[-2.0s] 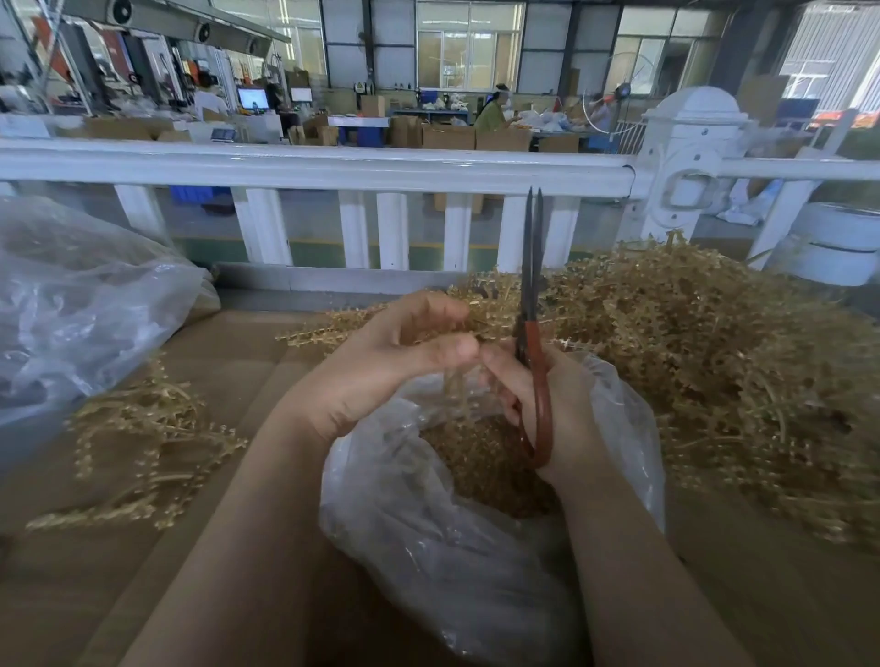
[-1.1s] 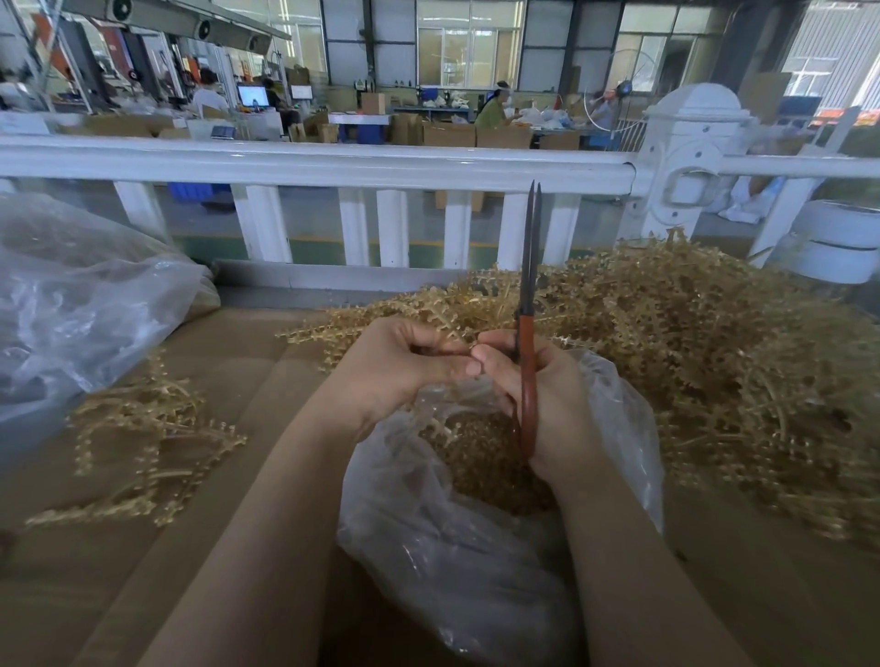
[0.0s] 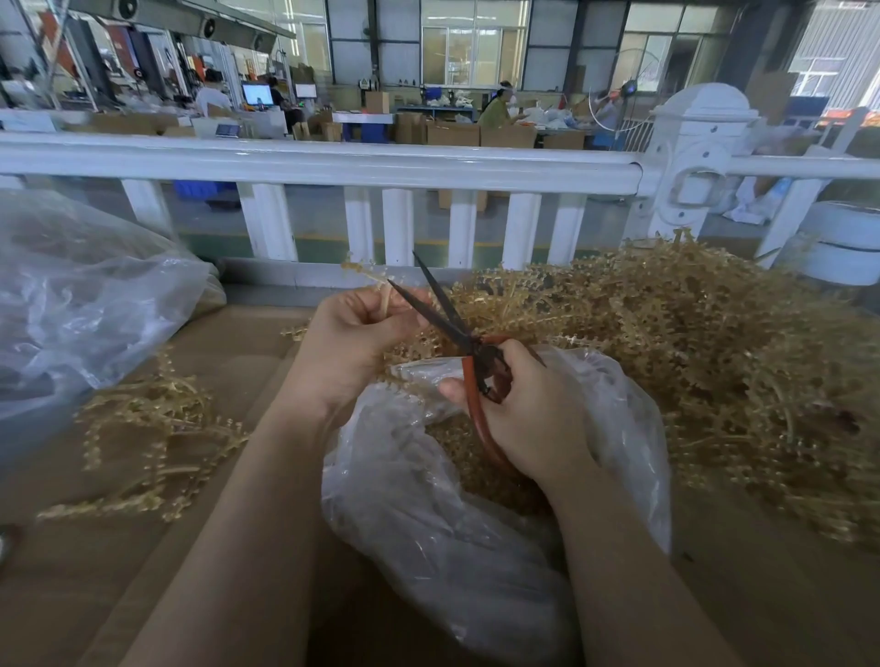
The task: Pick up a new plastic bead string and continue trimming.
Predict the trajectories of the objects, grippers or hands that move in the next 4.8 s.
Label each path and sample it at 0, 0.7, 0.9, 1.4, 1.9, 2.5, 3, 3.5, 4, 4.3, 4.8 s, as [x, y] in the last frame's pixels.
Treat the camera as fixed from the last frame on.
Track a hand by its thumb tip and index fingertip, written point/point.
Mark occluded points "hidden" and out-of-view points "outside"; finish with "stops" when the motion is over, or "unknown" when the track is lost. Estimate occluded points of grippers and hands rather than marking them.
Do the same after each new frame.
gold plastic bead string: [389, 319] [387, 322] [387, 322] [389, 327] [396, 338] [395, 327] [400, 334] [405, 350] [408, 351] stops
left hand: [433, 321]/[437, 308] [426, 319]/[435, 313] [425, 323]/[431, 317] [424, 336]/[437, 328] [429, 352]/[439, 341] [411, 310]/[424, 317] [420, 320]/[430, 317] [431, 343]/[444, 340] [409, 314]/[428, 314] [407, 312]/[430, 314] [414, 315]/[436, 319]
right hand: [439, 381]/[473, 368] [438, 384]/[479, 385] [439, 383]/[487, 389] [436, 387]/[480, 385] [434, 390]/[472, 383] [442, 389]/[484, 399] [440, 387]/[475, 378] [440, 389]/[474, 377] [443, 389]/[477, 382] [443, 389]/[479, 386] [438, 390]/[486, 389]

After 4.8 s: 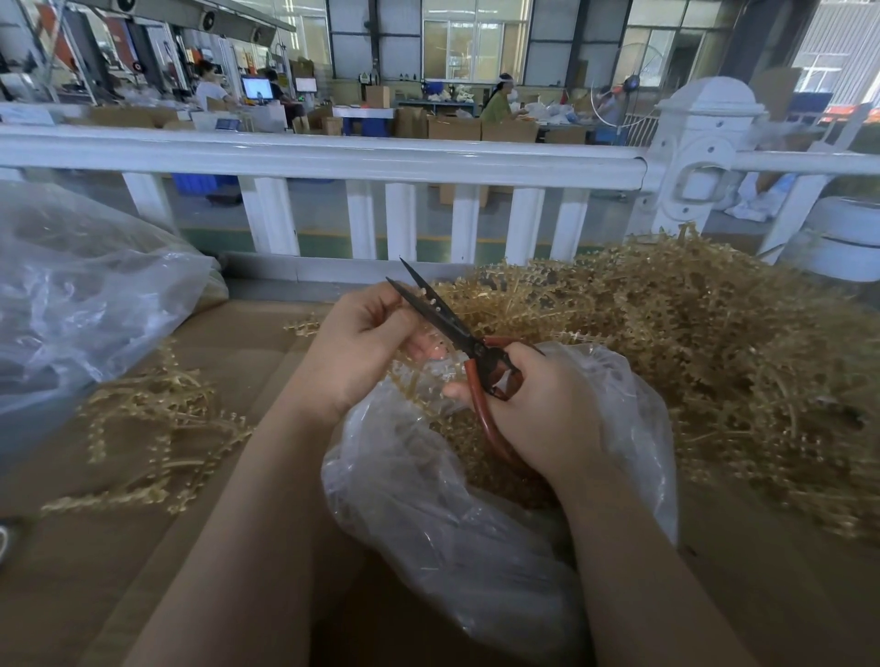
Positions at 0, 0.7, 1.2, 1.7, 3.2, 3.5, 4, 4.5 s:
red-handled scissors: [480, 352] [480, 351] [477, 353] [478, 351] [564, 314] [555, 315] [515, 329] [490, 340]
gold plastic bead string: [415, 349] [419, 352] [420, 354] [425, 356] [487, 305] [486, 305] [424, 274] [422, 275]
left hand: [417, 310]/[439, 314] [419, 313]/[444, 322] [421, 313]/[441, 324] [423, 323]/[441, 338] [489, 347]/[481, 333] [498, 356]/[475, 333] [444, 310]/[426, 287] [447, 306]/[429, 289]
right hand: [441, 384]/[489, 384] [439, 386]/[487, 382] [439, 391]/[499, 399] [443, 384]/[484, 385] [512, 326]/[514, 341] [510, 333]/[511, 338] [475, 343]/[491, 349] [453, 367]/[495, 360]

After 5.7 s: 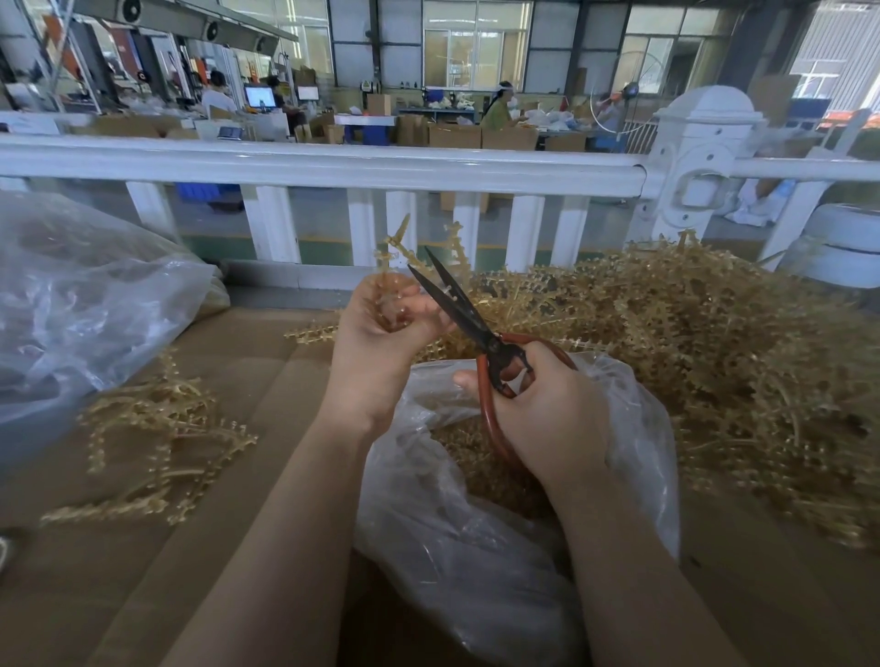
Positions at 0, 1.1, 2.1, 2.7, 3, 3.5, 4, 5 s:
red-handled scissors: [494, 349] [491, 349] [490, 350] [489, 351] [490, 348] [516, 336] [499, 341] [487, 351]
gold plastic bead string: [419, 278] [425, 285] [421, 288] [421, 290] [425, 294] [452, 320] [427, 309] [423, 309]
left hand: [448, 320]/[416, 291] [444, 330]/[443, 320] [436, 319]/[445, 317] [436, 317]/[450, 314] [437, 319]/[446, 319] [472, 348]/[468, 340] [431, 314]/[435, 318] [435, 312]/[438, 321]
right hand: [460, 376]/[505, 383] [458, 378]/[507, 386] [455, 374]/[506, 379] [456, 375]/[510, 393] [455, 374]/[499, 395] [482, 356]/[486, 367] [464, 367]/[492, 365] [457, 374]/[504, 387]

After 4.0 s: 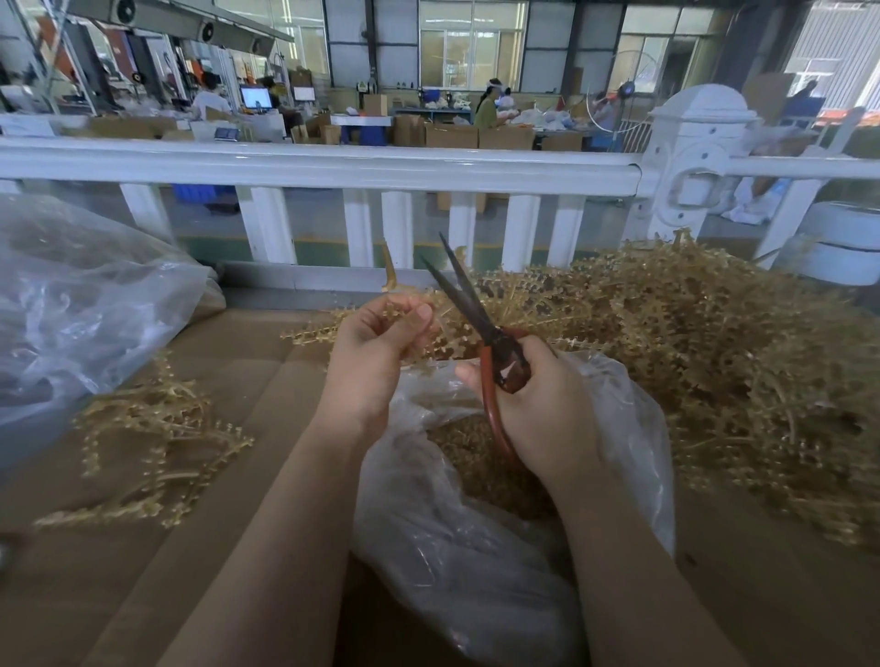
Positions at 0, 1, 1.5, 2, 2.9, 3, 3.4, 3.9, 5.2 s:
red-handled scissors: [495, 341] [483, 352] [485, 353] [484, 354] [486, 354] [486, 354] [497, 341] [577, 317] [480, 354]
gold plastic bead string: [422, 309] [418, 309] [421, 317] [421, 320] [428, 329] [428, 329] [453, 333] [502, 313] [431, 313]
left hand: [427, 314]/[430, 318] [430, 313]/[434, 321] [431, 321]/[439, 313] [420, 316]/[431, 307] [434, 327]/[446, 326] [432, 326]/[443, 323] [450, 325]/[446, 324] [496, 361]/[501, 367] [422, 325]/[437, 330]
right hand: [460, 367]/[488, 365] [453, 374]/[500, 387] [454, 377]/[504, 388] [454, 376]/[500, 390] [454, 373]/[506, 393] [453, 377]/[496, 390] [459, 364]/[473, 380] [535, 328]/[521, 364] [444, 383]/[484, 372]

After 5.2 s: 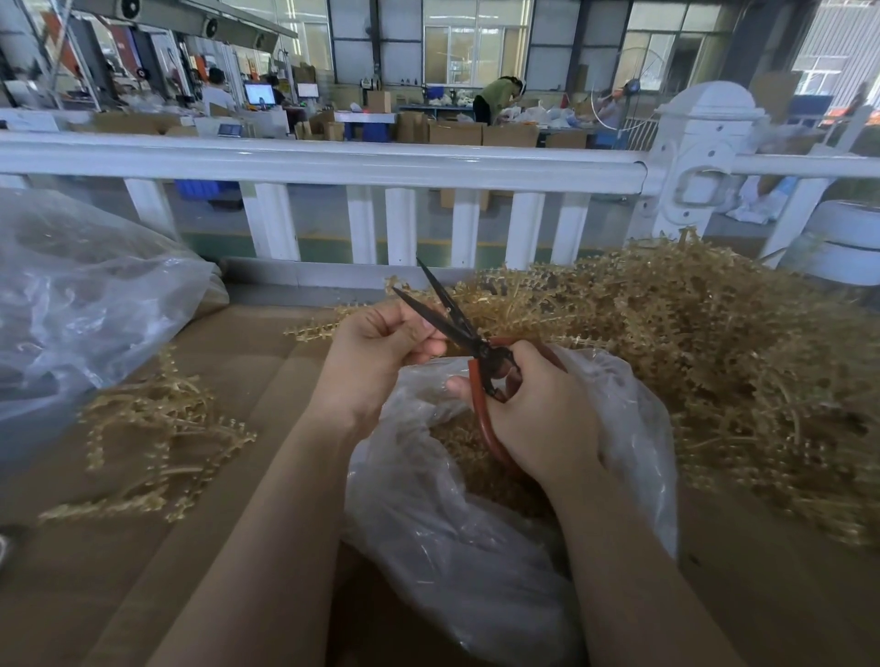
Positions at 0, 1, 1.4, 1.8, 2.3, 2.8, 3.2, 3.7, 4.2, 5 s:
red-handled scissors: [483, 352] [484, 352] [484, 352] [494, 338] [514, 334] [486, 348] stops
gold plastic bead string: [435, 311] [423, 303] [425, 303] [452, 327] [473, 342] [429, 293] [424, 290] [418, 295] [416, 300] [415, 304]
left hand: [425, 323]/[440, 328] [424, 321]/[437, 329] [425, 321]/[437, 329] [448, 335]/[459, 341] [472, 345]/[475, 356] [426, 314]/[443, 321] [418, 316]/[440, 314] [421, 315]/[443, 310] [422, 316]/[441, 320] [430, 319]/[453, 315]
right hand: [447, 380]/[487, 370] [453, 376]/[498, 381] [451, 374]/[499, 384] [464, 356]/[487, 381] [479, 357]/[480, 364] [450, 373]/[496, 371] [454, 370]/[504, 376] [451, 372]/[500, 372] [451, 376]/[507, 395] [452, 376]/[507, 393]

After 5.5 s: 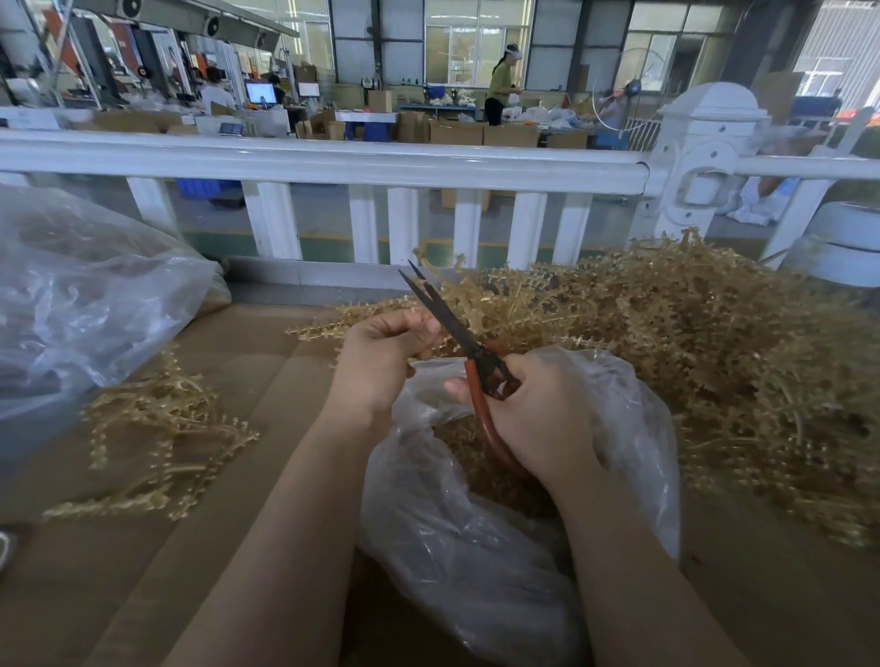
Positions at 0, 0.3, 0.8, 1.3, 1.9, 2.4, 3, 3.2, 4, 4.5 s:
red-handled scissors: [478, 355] [473, 361] [500, 341] [510, 338] [486, 352] [486, 354] [485, 356] [486, 356] [481, 361] [503, 340]
gold plastic bead string: [435, 300] [414, 297] [451, 327] [463, 330] [433, 320] [436, 326] [438, 331] [439, 331] [434, 339] [459, 345]
left hand: [433, 323]/[436, 330] [417, 329]/[426, 325] [448, 333]/[451, 329] [462, 325]/[465, 328] [424, 319]/[435, 328] [428, 325]/[448, 334] [434, 320]/[446, 329] [438, 320]/[451, 331] [419, 326]/[426, 333] [449, 339]/[457, 342]
right hand: [446, 382]/[485, 403] [448, 384]/[486, 410] [478, 357]/[491, 389] [482, 357]/[487, 365] [449, 378]/[496, 370] [451, 380]/[494, 370] [455, 378]/[502, 393] [452, 378]/[511, 396] [450, 385]/[488, 387] [480, 355]/[492, 383]

